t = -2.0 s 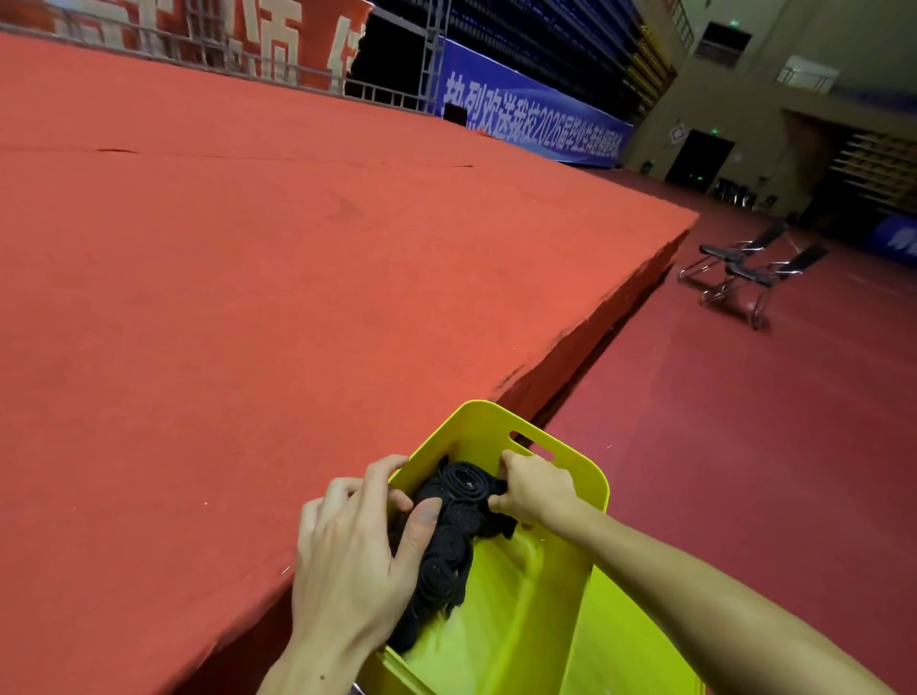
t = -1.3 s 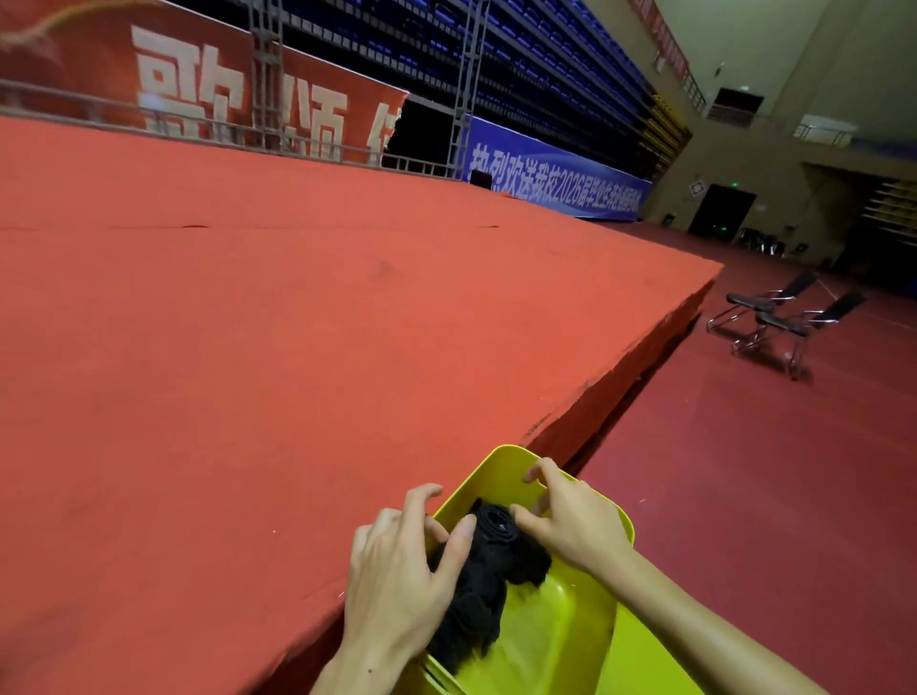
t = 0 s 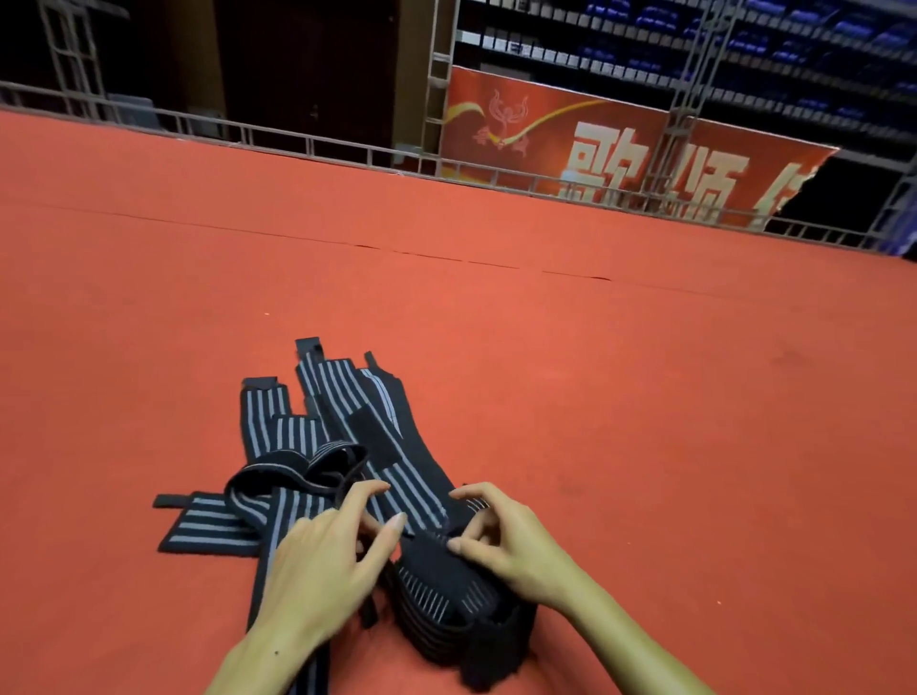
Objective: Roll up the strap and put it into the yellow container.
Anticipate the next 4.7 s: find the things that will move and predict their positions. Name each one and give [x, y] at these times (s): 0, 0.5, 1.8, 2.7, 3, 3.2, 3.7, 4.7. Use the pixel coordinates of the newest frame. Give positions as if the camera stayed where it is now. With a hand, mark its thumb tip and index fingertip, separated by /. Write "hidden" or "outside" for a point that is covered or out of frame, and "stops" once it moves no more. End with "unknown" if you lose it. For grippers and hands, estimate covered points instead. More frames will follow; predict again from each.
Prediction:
black strap with thin white stripes: [461, 595] [489, 514] [499, 541] [502, 545] [490, 535] [488, 546] [436, 538] [519, 488]
left hand: [399, 517]/[391, 484] [474, 432]/[452, 373] [469, 410]/[453, 314] [470, 427]/[442, 304] [462, 402]/[438, 306] [441, 411]/[428, 327] [401, 435]/[397, 355] [471, 389]/[450, 292]
right hand: [450, 543]/[451, 498] [495, 398]/[509, 360] [540, 415]/[552, 380] [501, 429]/[546, 355] [489, 452]/[525, 372] [516, 457]/[530, 403] [499, 525]/[493, 470] [533, 417]/[567, 319]

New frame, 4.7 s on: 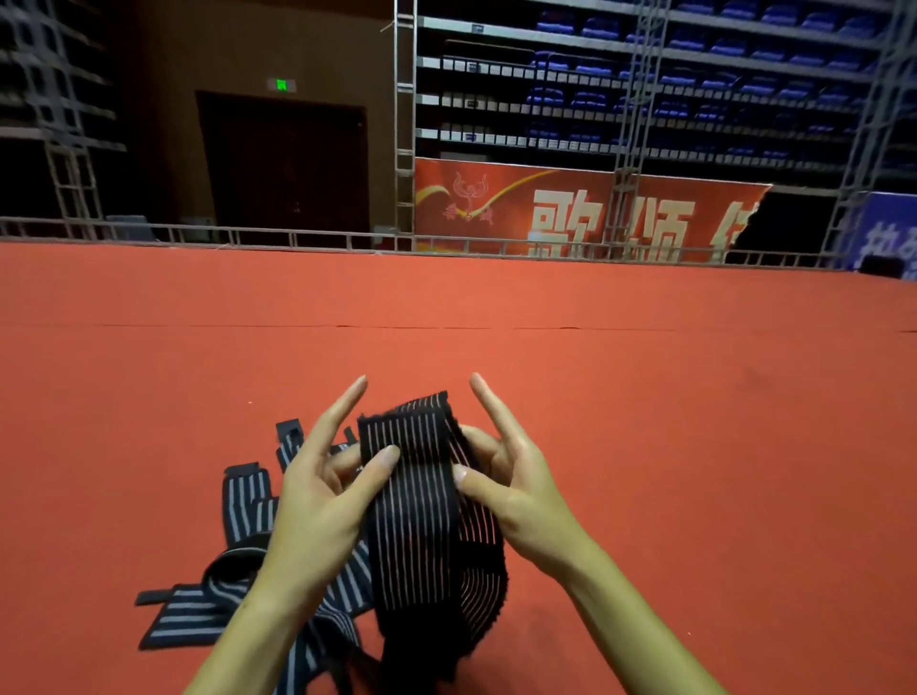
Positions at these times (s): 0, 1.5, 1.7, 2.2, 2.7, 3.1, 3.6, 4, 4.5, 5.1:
black strap with thin white stripes: [426, 530] [409, 566] [410, 563] [427, 560] [435, 515] [450, 469] [446, 532] [439, 542] [433, 565] [413, 585]
left hand: [391, 452]/[366, 376] [396, 472]/[374, 403] [398, 470]/[371, 411] [400, 444]/[334, 360] [426, 341]/[403, 276] [448, 353]/[427, 285] [425, 361]/[422, 327] [420, 373]/[409, 314] [425, 403]/[423, 376] [414, 453]/[411, 409]
right hand: [455, 469]/[476, 383] [434, 471]/[465, 408] [436, 471]/[466, 407] [450, 436]/[476, 376] [482, 340]/[485, 317] [501, 288]/[506, 265] [484, 383]/[474, 361] [484, 398]/[466, 377] [473, 423]/[469, 412] [466, 453]/[463, 436]

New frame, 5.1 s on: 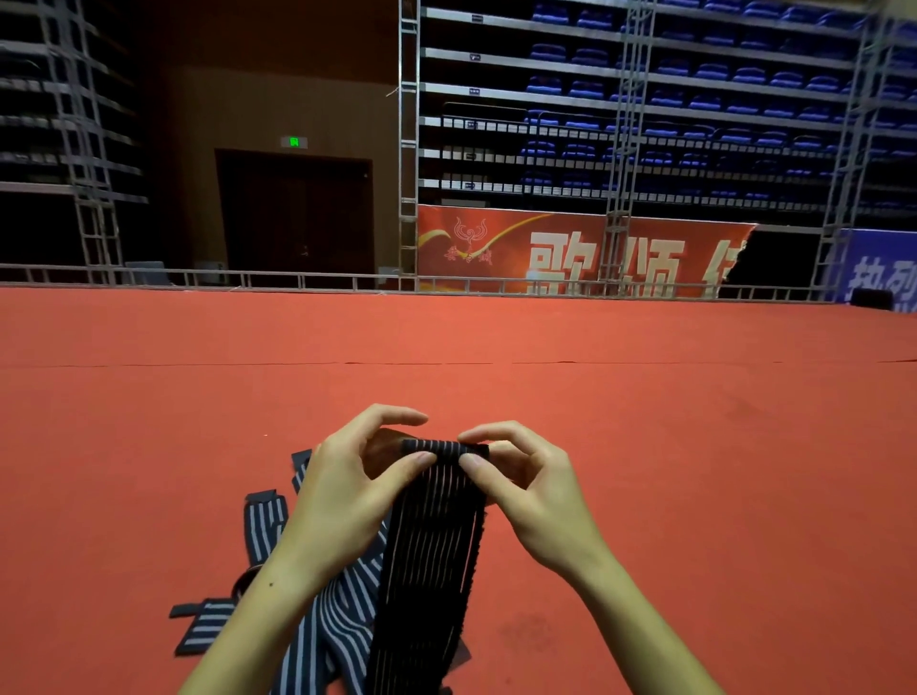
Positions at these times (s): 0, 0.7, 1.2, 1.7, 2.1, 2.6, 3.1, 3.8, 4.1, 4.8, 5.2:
black strap with thin white stripes: [427, 559] [397, 601] [395, 613] [394, 616] [395, 610] [398, 600] [396, 587] [397, 565] [392, 548] [387, 538] [394, 531]
left hand: [427, 457]/[424, 422] [388, 491]/[391, 442] [387, 502]/[394, 480] [380, 529]/[382, 494] [384, 515]/[395, 504] [389, 503]/[400, 473] [394, 512]/[398, 494] [396, 493]/[400, 476] [391, 493]/[392, 464] [386, 485]/[383, 465] [384, 504]/[385, 461]
right hand: [468, 457]/[465, 444] [435, 500]/[432, 473] [427, 518]/[429, 505] [423, 525]/[427, 503] [428, 527]/[430, 500] [443, 514]/[440, 468] [455, 534]/[444, 507] [443, 510]/[445, 486] [433, 489]/[436, 460] [430, 508]/[438, 461] [429, 499]/[431, 462]

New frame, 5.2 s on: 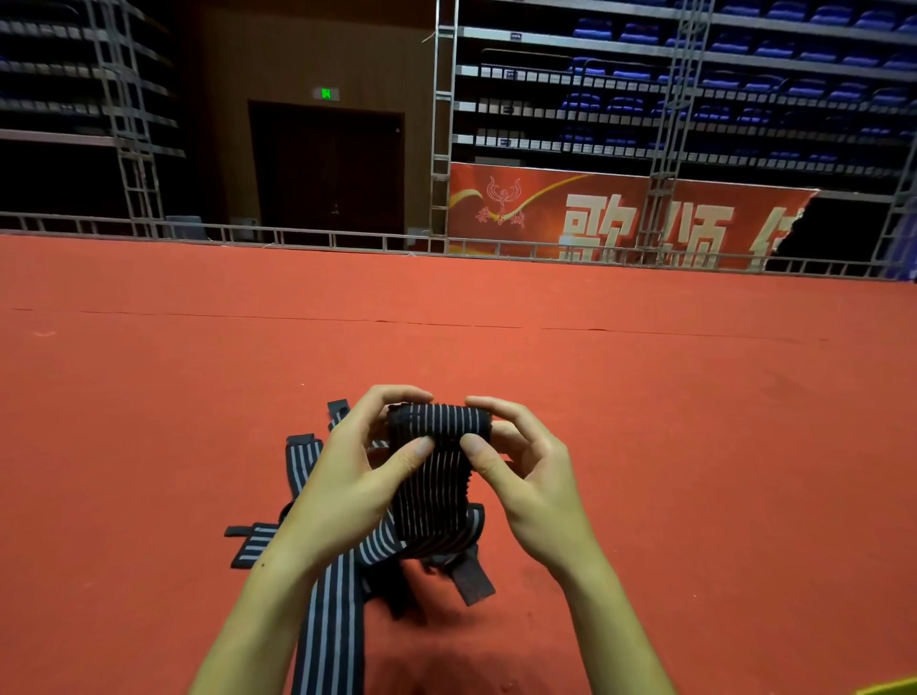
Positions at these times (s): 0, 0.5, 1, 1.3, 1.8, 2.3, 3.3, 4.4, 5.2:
black strap with thin white stripes: [436, 466] [427, 457] [443, 456] [449, 454] [442, 449] [446, 444] [439, 441] [430, 431] [473, 422]
left hand: [426, 441]/[428, 402] [425, 431]/[424, 412] [437, 437]/[439, 409] [430, 424]/[436, 414] [426, 434]/[438, 408] [434, 421]/[435, 404] [421, 426]/[424, 409] [417, 422]/[419, 404] [425, 435]/[439, 412]
right hand: [470, 439]/[472, 405] [465, 455]/[471, 404] [478, 429]/[476, 387] [483, 435]/[473, 399] [470, 438]/[477, 388] [467, 442]/[488, 388] [463, 458]/[475, 402] [488, 431]/[487, 396] [489, 416]/[509, 362]

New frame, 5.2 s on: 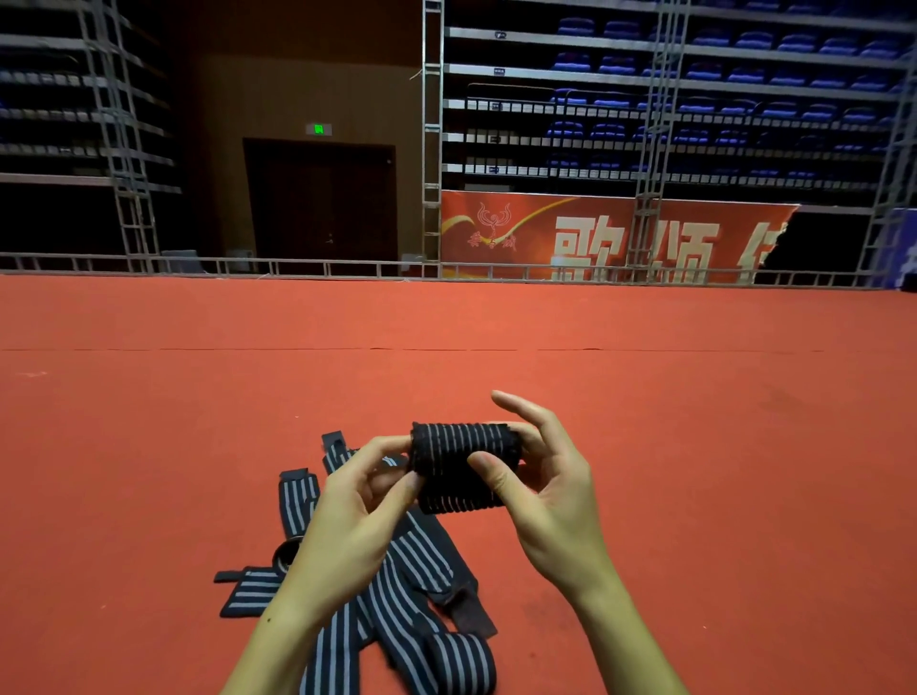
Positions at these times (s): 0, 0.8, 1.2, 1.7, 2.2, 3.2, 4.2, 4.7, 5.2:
black strap with thin white stripes: [463, 459] [453, 468] [457, 470] [526, 478] outside outside outside outside outside
left hand: [416, 473]/[429, 449] [437, 482]/[424, 441] [436, 477]/[441, 436] [495, 468]/[502, 450] [844, 591]/[828, 581] outside outside outside outside
right hand: [479, 453]/[497, 396] [470, 477]/[480, 426] [475, 499]/[497, 424] [533, 499]/[568, 418] [901, 623]/outside outside outside outside outside

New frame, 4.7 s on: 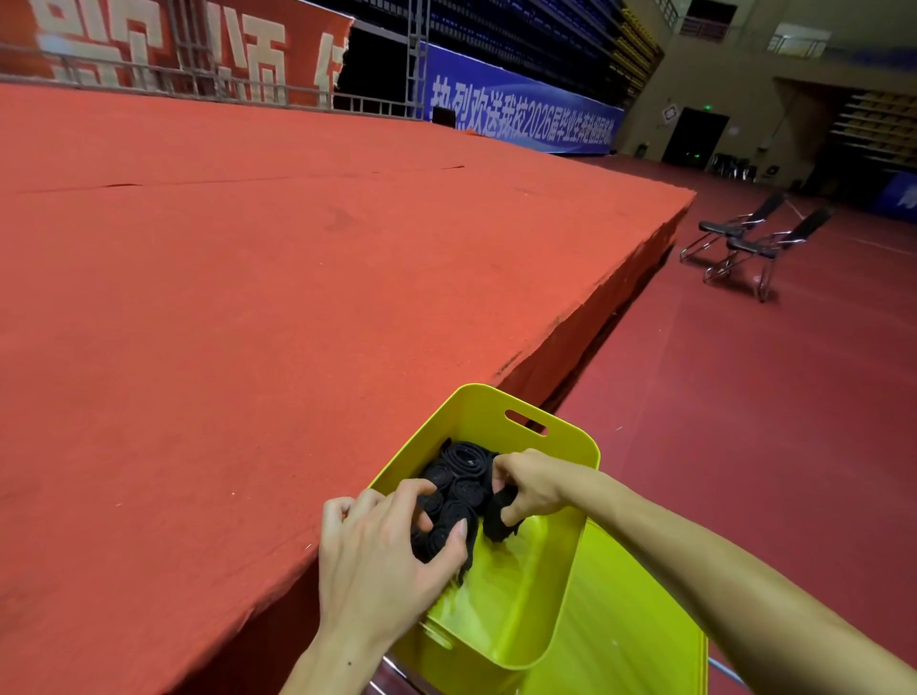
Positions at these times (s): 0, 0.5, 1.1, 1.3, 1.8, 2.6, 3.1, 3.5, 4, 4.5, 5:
black strap with thin white stripes: [500, 513] [497, 511] [507, 518] [517, 543] hidden hidden hidden hidden hidden hidden hidden
left hand: [464, 524]/[439, 498] [452, 529]/[434, 510] [459, 535]/[438, 502] [454, 540]/[433, 508] [80, 512]/[63, 466] unknown
right hand: [502, 520]/[501, 489] [500, 515]/[491, 493] [494, 521]/[485, 465] [489, 515]/[485, 463] [217, 450]/[219, 414] outside outside outside outside outside outside

